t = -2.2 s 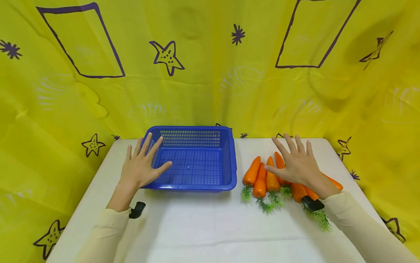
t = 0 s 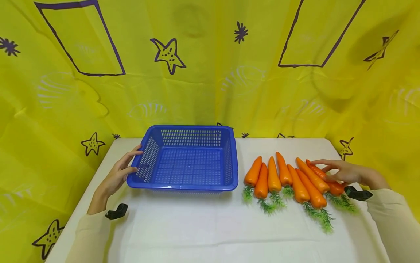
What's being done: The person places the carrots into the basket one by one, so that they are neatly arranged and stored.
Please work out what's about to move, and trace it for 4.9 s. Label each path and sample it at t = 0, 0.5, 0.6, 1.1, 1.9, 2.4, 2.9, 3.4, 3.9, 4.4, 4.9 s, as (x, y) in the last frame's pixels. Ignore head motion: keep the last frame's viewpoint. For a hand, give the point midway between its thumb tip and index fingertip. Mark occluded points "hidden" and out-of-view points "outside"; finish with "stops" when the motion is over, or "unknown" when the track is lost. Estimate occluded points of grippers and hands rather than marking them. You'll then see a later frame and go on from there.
orange carrot with green leaves: (329, 181) (328, 183) (328, 183) (330, 183) (331, 159) (326, 148) (294, 140) (244, 133) (199, 141) (171, 149) (163, 157)
right hand: (319, 172) (323, 173) (322, 174) (324, 173) (328, 150) (322, 139) (289, 132) (239, 126) (194, 134) (167, 143) (160, 151)

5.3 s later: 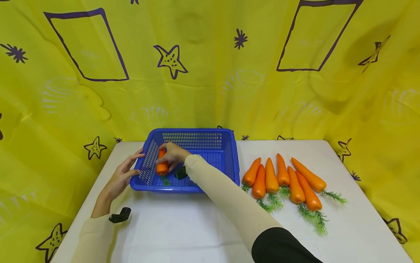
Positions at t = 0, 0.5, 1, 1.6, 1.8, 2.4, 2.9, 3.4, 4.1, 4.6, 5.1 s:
right hand: (160, 157) (160, 159) (161, 157) (179, 148) (187, 145) (226, 142) (271, 143) (296, 150) (308, 158) (310, 170) (308, 171)

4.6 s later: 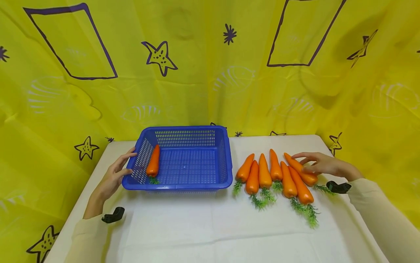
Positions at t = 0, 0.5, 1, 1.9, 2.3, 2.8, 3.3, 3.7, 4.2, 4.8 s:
light orange carrot with green leaves: (302, 170) (302, 170) (302, 171) (302, 171) (304, 165) (307, 153) (302, 141) (286, 133) (253, 130) (217, 135)
right hand: (301, 165) (300, 166) (299, 166) (299, 166) (301, 162) (304, 147) (299, 135) (283, 128) (250, 124) (213, 130)

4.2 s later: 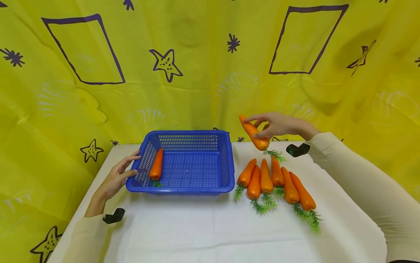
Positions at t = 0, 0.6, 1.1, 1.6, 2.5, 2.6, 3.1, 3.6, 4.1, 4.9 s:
light orange carrot with green leaves: (255, 134) (220, 139) (194, 145) (177, 157) (169, 165) stops
right hand: (252, 129) (216, 134) (190, 141) (174, 154) (166, 161) (165, 162) (164, 161) (165, 159) (179, 145) (242, 145)

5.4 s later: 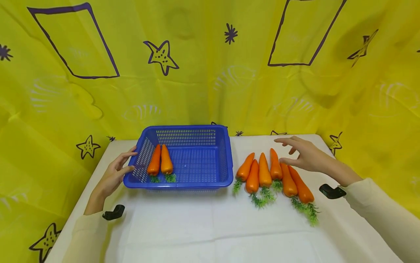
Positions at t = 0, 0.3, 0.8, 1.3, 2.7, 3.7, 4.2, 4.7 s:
orange carrot with green leaves: (301, 186) (301, 186) (301, 186) (301, 185) (301, 186) (301, 170) (286, 152) (260, 139)
right hand: (281, 152) (293, 158) (298, 166) (298, 177) (297, 179) (299, 163) (283, 146) (257, 133)

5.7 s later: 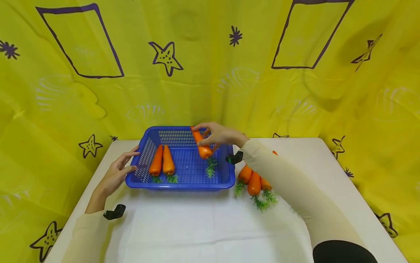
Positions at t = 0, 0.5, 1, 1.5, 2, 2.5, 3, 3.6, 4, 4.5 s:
orange carrot with green leaves: (201, 144) (183, 156) (178, 159) stops
right hand: (197, 138) (179, 151) (175, 154) (173, 155) (173, 156) (173, 156) (176, 155) (185, 154) (195, 151) (214, 145)

